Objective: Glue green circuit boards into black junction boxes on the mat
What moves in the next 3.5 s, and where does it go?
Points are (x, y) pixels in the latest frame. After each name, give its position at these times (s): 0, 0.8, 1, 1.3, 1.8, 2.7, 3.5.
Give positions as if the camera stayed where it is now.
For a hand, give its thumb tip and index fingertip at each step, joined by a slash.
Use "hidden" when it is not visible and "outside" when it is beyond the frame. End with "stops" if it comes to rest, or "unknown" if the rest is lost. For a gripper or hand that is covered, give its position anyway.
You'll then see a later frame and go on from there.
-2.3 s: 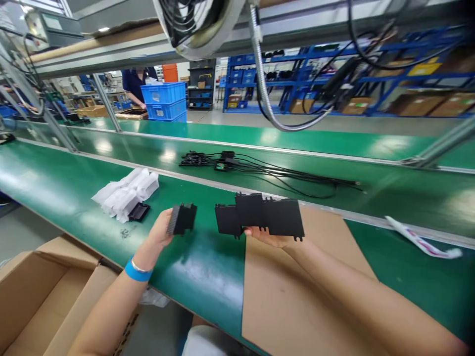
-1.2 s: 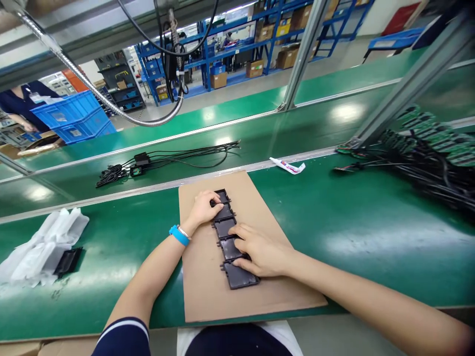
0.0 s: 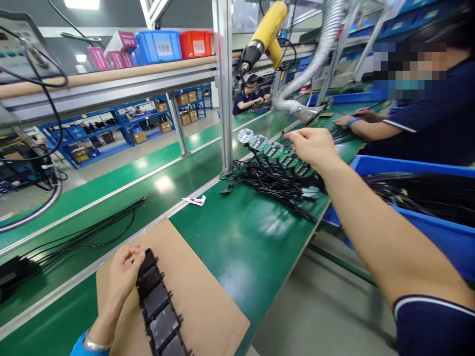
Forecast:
green circuit board with cables: (291, 161) hidden hidden hidden hidden (254, 202) (220, 216)
green circuit board with cables: (281, 155) hidden hidden hidden hidden (229, 208) (197, 214)
green circuit board with cables: (269, 149) hidden hidden hidden hidden (204, 217) (178, 220)
green circuit board with cables: (258, 142) hidden hidden hidden hidden (180, 243) (153, 232)
green circuit board with cables: (246, 136) hidden hidden hidden hidden (137, 278) (118, 250)
right hand: (283, 131)/(284, 144) (395, 257)/(393, 248) (349, 232)/(329, 234) (334, 227)/(310, 228) outside/(250, 298) unknown

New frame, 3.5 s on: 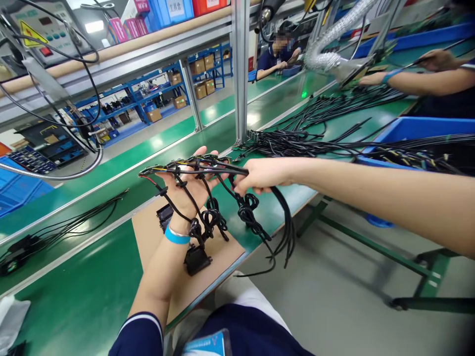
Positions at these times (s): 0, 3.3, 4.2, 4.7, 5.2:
green circuit board with cables: (221, 163) (180, 230) (172, 215) stops
green circuit board with cables: (203, 162) hidden (184, 234) stops
green circuit board with cables: (189, 164) (181, 248) stops
green circuit board with cables: (171, 166) (187, 266) stops
green circuit board with cables: (151, 172) (193, 292) stops
left hand: (160, 165)/(206, 150) (153, 258)/(148, 261) (146, 238)/(146, 241) (144, 230)/(143, 234) (162, 265)/(157, 271)
right hand: (235, 190)/(243, 190) (178, 222)/(192, 226) (186, 208)/(189, 209) (187, 207)/(188, 210) (187, 229)/(190, 230)

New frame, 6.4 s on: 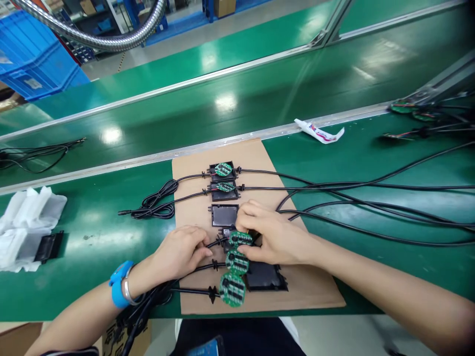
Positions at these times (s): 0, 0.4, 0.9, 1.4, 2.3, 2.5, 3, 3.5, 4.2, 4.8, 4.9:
black junction box: (264, 275) (264, 275) (264, 275) (264, 275) (264, 275) (264, 275) (264, 275) (243, 275) (235, 274) stops
green circuit board with cables: (240, 238) (231, 214) (224, 209) stops
green circuit board with cables: (237, 262) (237, 262) (237, 262) (235, 274) (239, 239) stops
green circuit board with cables: (232, 289) (232, 289) (232, 289) (232, 289) (232, 289) (232, 289) (242, 289) (260, 295) (237, 275) (233, 279) (233, 279)
left hand: (208, 250)/(206, 250) (193, 213)/(192, 212) (201, 226)/(197, 228) (233, 290)/(224, 265) (180, 273)/(182, 260) (165, 254)/(178, 248) (221, 294)/(226, 286) (235, 293)/(238, 286) (187, 291)/(186, 268) (153, 273)/(155, 264) (166, 249)/(171, 241)
right hand: (241, 246)/(248, 238) (255, 212)/(252, 212) (253, 214)/(244, 210) (240, 277)/(245, 276) (252, 231)/(254, 228) (250, 232)/(253, 228) (291, 251)/(284, 252) (304, 254)/(309, 261) (290, 264)/(296, 269) (289, 249)/(283, 246) (285, 221)/(278, 215)

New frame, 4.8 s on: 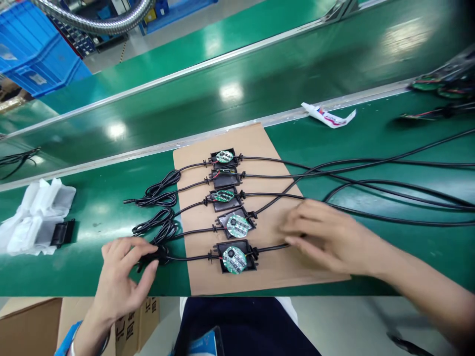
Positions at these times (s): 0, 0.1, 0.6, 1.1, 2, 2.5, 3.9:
white glue tube: (328, 117) (328, 117) (328, 117) (328, 117) (313, 117) (214, 179) (205, 203)
left hand: (156, 255)/(158, 246) (168, 232)/(173, 226) (181, 210)/(187, 211) (177, 186)/(177, 188) (210, 215)/(211, 208) (229, 194)/(223, 207) (221, 214)/(217, 212)
right hand: (288, 232)/(282, 230) (285, 206)/(278, 200) (280, 182)/(278, 187) (257, 168)/(256, 171) (307, 123)/(322, 124) (224, 198)/(237, 191) (224, 226)/(222, 222)

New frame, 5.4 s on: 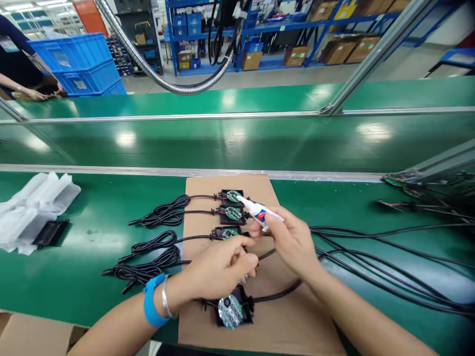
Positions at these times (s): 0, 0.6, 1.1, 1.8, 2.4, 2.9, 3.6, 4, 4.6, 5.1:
white glue tube: (261, 213) (249, 182) (247, 182) (244, 181) (250, 183) (257, 185) (255, 182) (246, 195) (256, 203) (253, 197)
left hand: (258, 255)/(259, 254) (224, 245)/(230, 239) (224, 244)/(228, 238) (224, 245)/(228, 239) stops
right hand: (264, 214)/(257, 216) (247, 181)/(254, 187) (243, 183)/(251, 188) (240, 183)/(247, 186) (245, 184)/(254, 188) (251, 185)/(262, 190) (251, 182)/(259, 186) (239, 197)/(246, 202) (249, 203)/(256, 209) (247, 198)/(257, 203)

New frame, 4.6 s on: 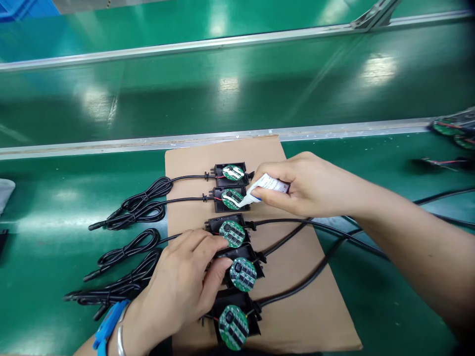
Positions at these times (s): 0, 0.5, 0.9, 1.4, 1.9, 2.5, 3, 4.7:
white glue tube: (264, 188) (258, 178) (262, 180) (258, 178) (269, 196) (255, 226) hidden (268, 269)
left hand: (223, 258)/(229, 245) (222, 258)/(229, 244) (228, 268)/(234, 254) (227, 266)/(235, 252) (226, 282)/(243, 269) (224, 288)/(241, 272) (224, 284)/(239, 271) (236, 347)/(247, 334)
right hand: (255, 191)/(262, 196) (250, 181)/(264, 186) (254, 182)/(265, 188) (249, 180)/(258, 185) (257, 198)/(265, 203) (243, 230)/(252, 232) unknown

